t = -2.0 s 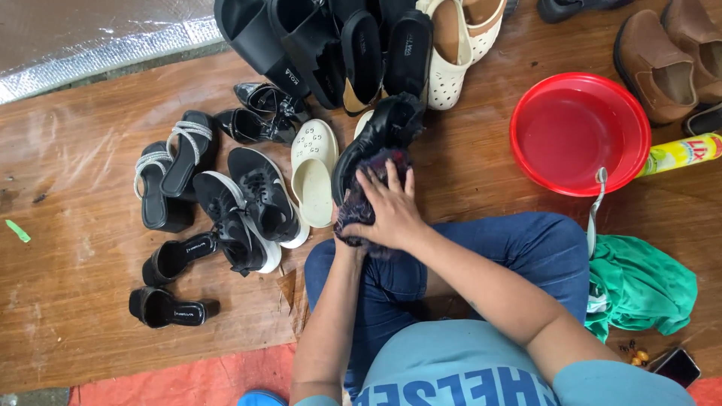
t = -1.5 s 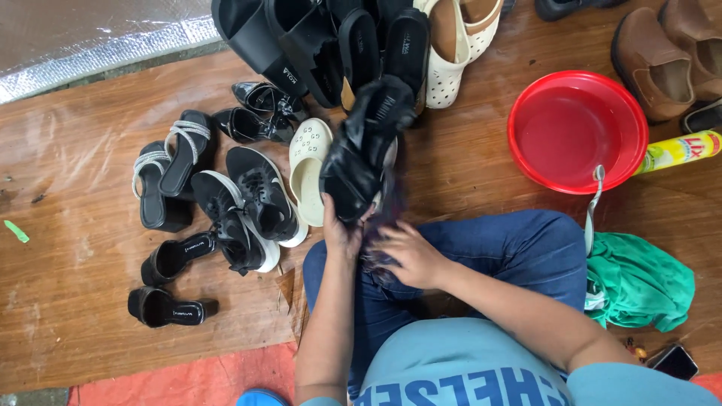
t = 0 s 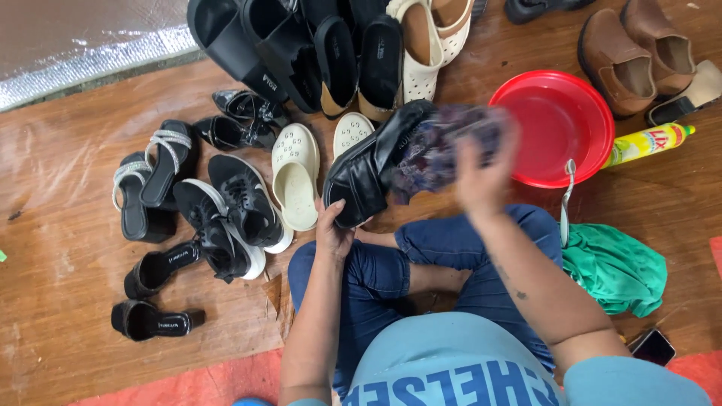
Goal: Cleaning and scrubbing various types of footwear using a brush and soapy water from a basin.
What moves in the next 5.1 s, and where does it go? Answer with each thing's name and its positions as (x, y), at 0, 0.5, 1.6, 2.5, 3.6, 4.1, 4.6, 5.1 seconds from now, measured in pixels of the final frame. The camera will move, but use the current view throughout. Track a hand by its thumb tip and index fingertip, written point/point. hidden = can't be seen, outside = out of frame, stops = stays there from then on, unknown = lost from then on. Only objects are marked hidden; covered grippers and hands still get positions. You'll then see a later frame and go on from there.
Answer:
glossy black cross-strap sandal: (372, 165) (370, 166) (367, 170) (376, 185) (384, 169) (378, 174) (380, 163) (371, 156)
dark purple patterned cloth: (442, 149) (410, 146) (401, 156) (430, 151) (499, 136) (415, 166) (569, 128) (395, 189)
left hand: (345, 198)/(334, 190) (351, 206)/(336, 196) (341, 205)/(332, 196) (341, 216)/(335, 188) (339, 208)/(328, 191) (342, 210)/(335, 195) (329, 206)/(333, 195) (326, 202)/(333, 189)
right hand: (453, 143)/(477, 120) (377, 182)/(402, 131) (391, 180)/(387, 161) (416, 180)/(410, 139) (478, 115)/(486, 124) (401, 194)/(394, 167) (448, 162)/(463, 137) (365, 229)/(356, 201)

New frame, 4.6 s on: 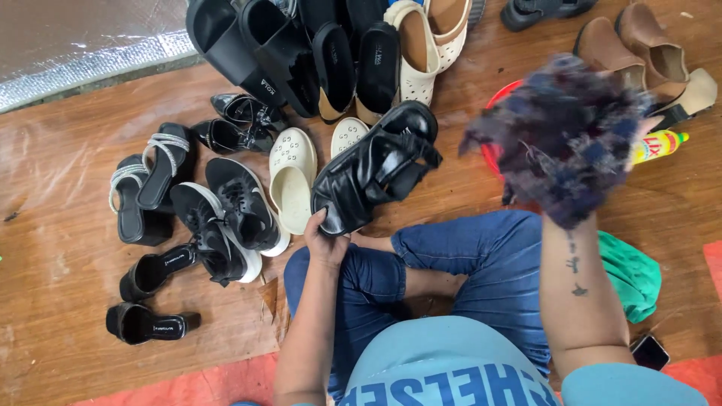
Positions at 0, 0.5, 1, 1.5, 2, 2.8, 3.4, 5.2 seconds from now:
glossy black cross-strap sandal: (376, 169) (366, 162) (356, 169) (406, 193) (373, 197) (367, 197) (356, 160) outside
dark purple patterned cloth: (561, 138) (391, 195) (419, 212) (375, 201) (397, 187) (416, 180) (437, 189) (442, 181)
left hand: (325, 211)/(329, 201) (322, 207)/(329, 194) (347, 206)/(327, 189) (379, 218)/(367, 196) (379, 213)/(362, 189) (371, 197)/(358, 196) (332, 196)/(321, 186) unknown
right hand: (442, 169)/(457, 144) (360, 235)/(351, 208) (432, 200)/(423, 198) (359, 230)/(355, 197) (395, 179)/(403, 184) (415, 210)/(408, 191) (416, 214)/(428, 189) (499, 45)/(502, 29)

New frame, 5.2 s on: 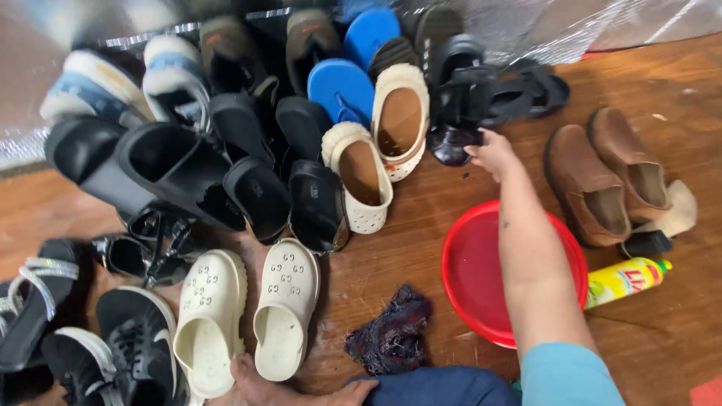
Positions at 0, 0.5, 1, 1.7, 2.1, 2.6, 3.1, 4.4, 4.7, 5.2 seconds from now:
glossy black cross-strap sandal: (457, 101) (458, 116) stops
matte black thin-strap sandal: (525, 94) (525, 94) (531, 96) (520, 206) (365, 359) (364, 367) (369, 352) (314, 386) (320, 370) outside
right hand: (466, 148)/(469, 128) (499, 123)/(491, 104) (504, 121)/(521, 118) (591, 241)/(584, 217) (387, 362)/(381, 338) (373, 374)/(373, 358) (387, 382)/(390, 363) (485, 395)/(529, 357) outside/(504, 370) outside/(556, 370)

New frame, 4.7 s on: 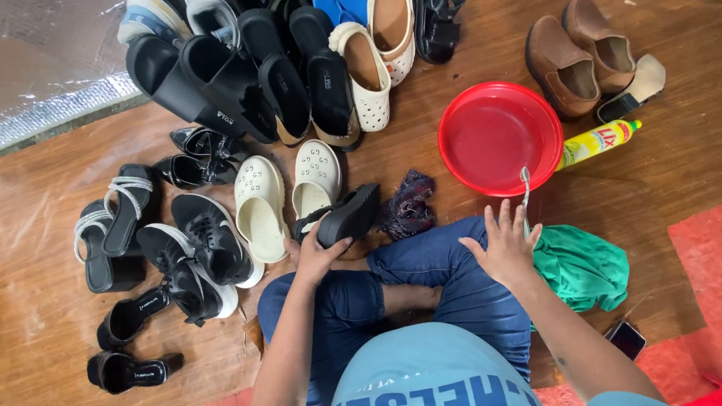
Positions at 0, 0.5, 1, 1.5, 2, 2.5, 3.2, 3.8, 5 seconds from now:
matte black thin-strap sandal: (344, 217) (343, 224) (343, 226) (344, 222) (353, 214) (330, 186) (342, 209) stops
white and grey toothbrush: (526, 196) (526, 196) (536, 184) (478, 162) (471, 159) (468, 163) (366, 216) (382, 193) (341, 233)
left hand: (353, 238)/(332, 212) (344, 231)/(326, 215) (349, 244)/(325, 221) (352, 233)/(328, 224) (348, 239)/(337, 222) (341, 239)/(311, 204) (336, 245)/(328, 213) (335, 240)/(319, 214) (335, 245)/(322, 212)
right hand: (464, 239)/(488, 209) (492, 241)/(524, 191) (523, 200)/(535, 194) (482, 176)/(482, 165) (475, 177)/(477, 163) (475, 181)/(474, 167) (385, 243)/(373, 225) (397, 218)/(387, 198) (361, 252)/(349, 236)

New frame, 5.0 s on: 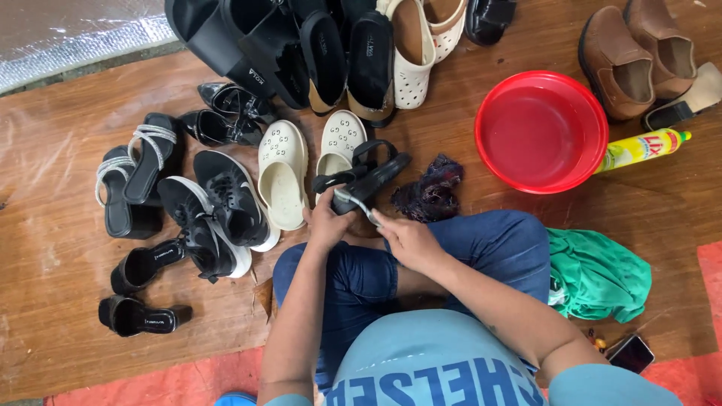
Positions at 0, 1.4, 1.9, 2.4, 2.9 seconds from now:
white and grey toothbrush: (362, 208) (412, 165) (417, 168) (358, 213) (424, 170)
left hand: (355, 218)/(345, 184) (360, 204)/(340, 182) (353, 217)/(346, 183) (359, 212)/(345, 182) (366, 210)/(346, 184)
right hand: (380, 229)/(370, 211) (420, 185)/(419, 175) (426, 190)/(423, 185) (381, 238)/(370, 224) (432, 192)/(429, 184)

